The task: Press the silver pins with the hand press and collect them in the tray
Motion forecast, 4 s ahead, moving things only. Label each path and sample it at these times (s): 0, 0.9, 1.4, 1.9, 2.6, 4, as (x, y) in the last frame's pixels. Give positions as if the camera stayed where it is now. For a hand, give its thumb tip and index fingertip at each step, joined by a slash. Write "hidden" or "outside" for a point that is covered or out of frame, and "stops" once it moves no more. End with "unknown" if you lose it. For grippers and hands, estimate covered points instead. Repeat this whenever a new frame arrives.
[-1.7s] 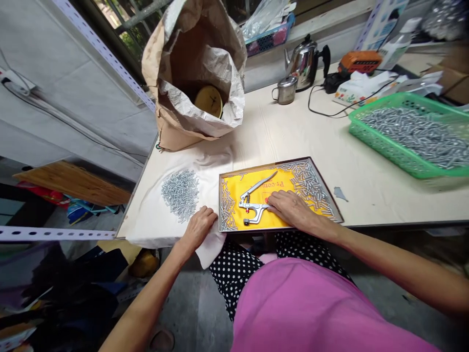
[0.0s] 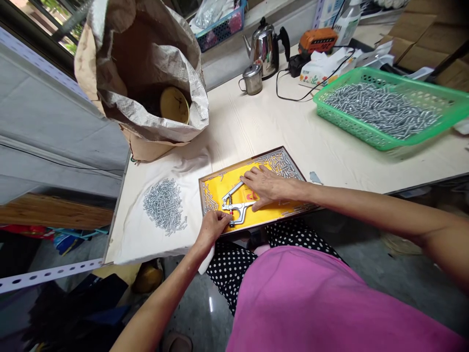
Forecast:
silver hand press pliers: (234, 203) (246, 199) (230, 197) (234, 205) (239, 204) (237, 196)
left hand: (231, 215)/(229, 224) (247, 202)/(245, 200) (251, 208)/(253, 208) (227, 215)/(224, 221) (187, 216)/(186, 220) (174, 214)/(172, 216)
right hand: (250, 207)/(244, 185) (250, 199)/(252, 198) (249, 178)/(250, 179) (254, 210)/(254, 206) (258, 203)/(262, 204) (183, 212)/(180, 206)

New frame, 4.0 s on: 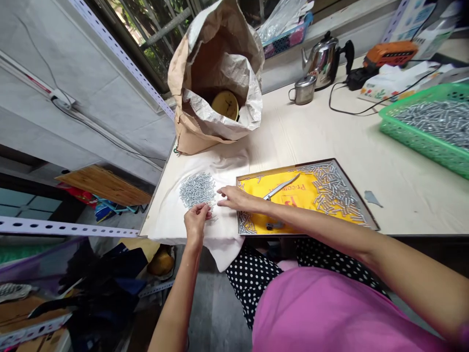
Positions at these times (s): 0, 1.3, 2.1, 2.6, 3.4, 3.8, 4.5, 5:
silver hand press pliers: (274, 198) (272, 206) (272, 208) (270, 208) (283, 203) (282, 202) (267, 209) (269, 200)
small silver pin: (207, 207) (269, 218) (270, 218) (270, 219) hidden hidden hidden hidden
left hand: (213, 202)/(208, 205) (273, 220)/(266, 224) (280, 225)/(266, 226) (280, 224)/(266, 226) (288, 210)/(286, 197) (286, 209)/(286, 199) (231, 200)/(232, 200) (224, 209)/(226, 210)
right hand: (219, 202)/(217, 196) (302, 210)/(302, 214) (298, 219)/(296, 207) (295, 215)/(285, 188) (296, 209)/(295, 199) (293, 209)/(294, 197) (294, 220)/(298, 217) (299, 206)/(297, 212)

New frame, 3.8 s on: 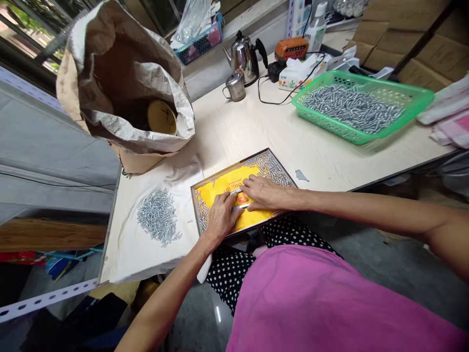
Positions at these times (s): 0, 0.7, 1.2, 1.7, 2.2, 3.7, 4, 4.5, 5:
silver hand press pliers: (238, 201) (225, 213) (225, 204) (225, 204) (229, 204) (230, 206) (229, 207) (230, 208) (234, 204)
small silver pin: hidden hidden hidden (206, 210) (227, 214) (228, 219) (228, 220) (228, 220) hidden
left hand: (241, 207)/(240, 198) (189, 215)/(192, 214) (187, 225)/(191, 225) (205, 209)/(206, 208) (230, 214)/(229, 217) (234, 218)/(224, 229) (234, 219)/(226, 229) (233, 220)/(226, 230) (238, 213)/(231, 203)
right hand: (246, 206)/(246, 194) (248, 217)/(252, 212) (248, 203)/(249, 208) (247, 200)/(248, 203) (253, 200)/(252, 204) (254, 205)/(251, 207) (252, 210)/(238, 187) (249, 205)/(239, 185) (249, 203)/(247, 192)

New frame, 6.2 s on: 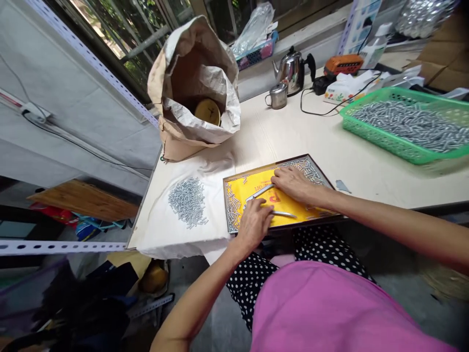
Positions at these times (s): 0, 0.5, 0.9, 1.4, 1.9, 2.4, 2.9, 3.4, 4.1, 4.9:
silver hand press pliers: (254, 198) (255, 205) (265, 201) (268, 196) (263, 200) (263, 201) (263, 200) (263, 201) (261, 203) (270, 202)
left hand: (266, 211)/(268, 207) (202, 205)/(204, 210) (203, 204)/(205, 208) (249, 210)/(251, 214) (255, 205)/(255, 210) (248, 215)/(253, 216) (263, 207)/(257, 212) (266, 212)/(259, 215) (269, 214)/(258, 220) (273, 208)/(270, 189)
right hand: (274, 185)/(276, 187) (269, 207)/(271, 209) (278, 199)/(279, 204) (285, 196)/(286, 199) (277, 201)/(279, 203) (278, 202)/(279, 203) (280, 203)/(277, 203) (281, 202)/(277, 203) (275, 208)/(266, 185) (275, 209)/(272, 191)

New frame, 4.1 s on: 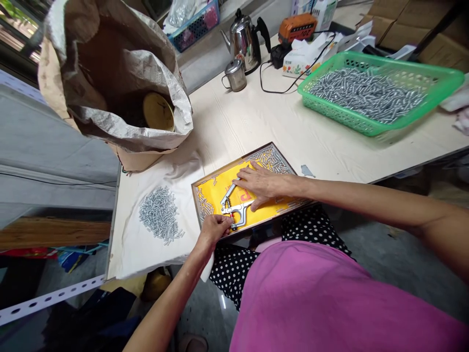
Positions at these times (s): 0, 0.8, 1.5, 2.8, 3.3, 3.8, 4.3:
silver hand press pliers: (234, 205) (242, 203) (240, 195) (227, 200) (227, 201) (227, 199) (235, 205)
small silver pin: hidden hidden hidden hidden (177, 207) (215, 209) (226, 214)
left hand: (241, 218)/(232, 226) (246, 208)/(241, 189) (242, 207)/(242, 198) (174, 216)/(178, 219) (177, 209)/(179, 210) (219, 209)/(216, 212) (228, 214)/(224, 219)
right hand: (249, 208)/(236, 185) (248, 208)/(242, 190) (250, 204)/(244, 193) (244, 196)/(247, 199) (245, 198)/(245, 202) (247, 198)/(249, 201) (254, 203)/(256, 206)

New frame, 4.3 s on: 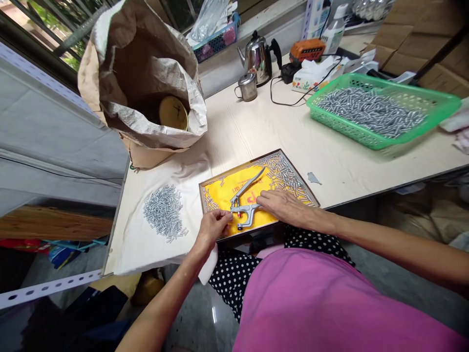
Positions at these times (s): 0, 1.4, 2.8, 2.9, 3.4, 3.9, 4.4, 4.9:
silver hand press pliers: (242, 206) (240, 207) (241, 207) (241, 207) (250, 203) (248, 204) (241, 205) (237, 184)
small silver pin: (232, 214) (237, 220) (238, 221) (238, 222) hidden hidden hidden hidden
left hand: (234, 214)/(230, 219) (243, 220)/(237, 227) (241, 220)/(236, 231) (240, 220)/(236, 230) (251, 216)/(246, 194) (247, 210)/(245, 205) (219, 193)/(220, 192) (235, 197)/(236, 196)
right hand: (261, 205)/(262, 208) (260, 206)/(258, 209) (258, 211)/(250, 186) (259, 211)/(254, 189) (258, 207)/(253, 194) (257, 202)/(252, 202) (258, 207)/(257, 201) (257, 183)/(260, 189)

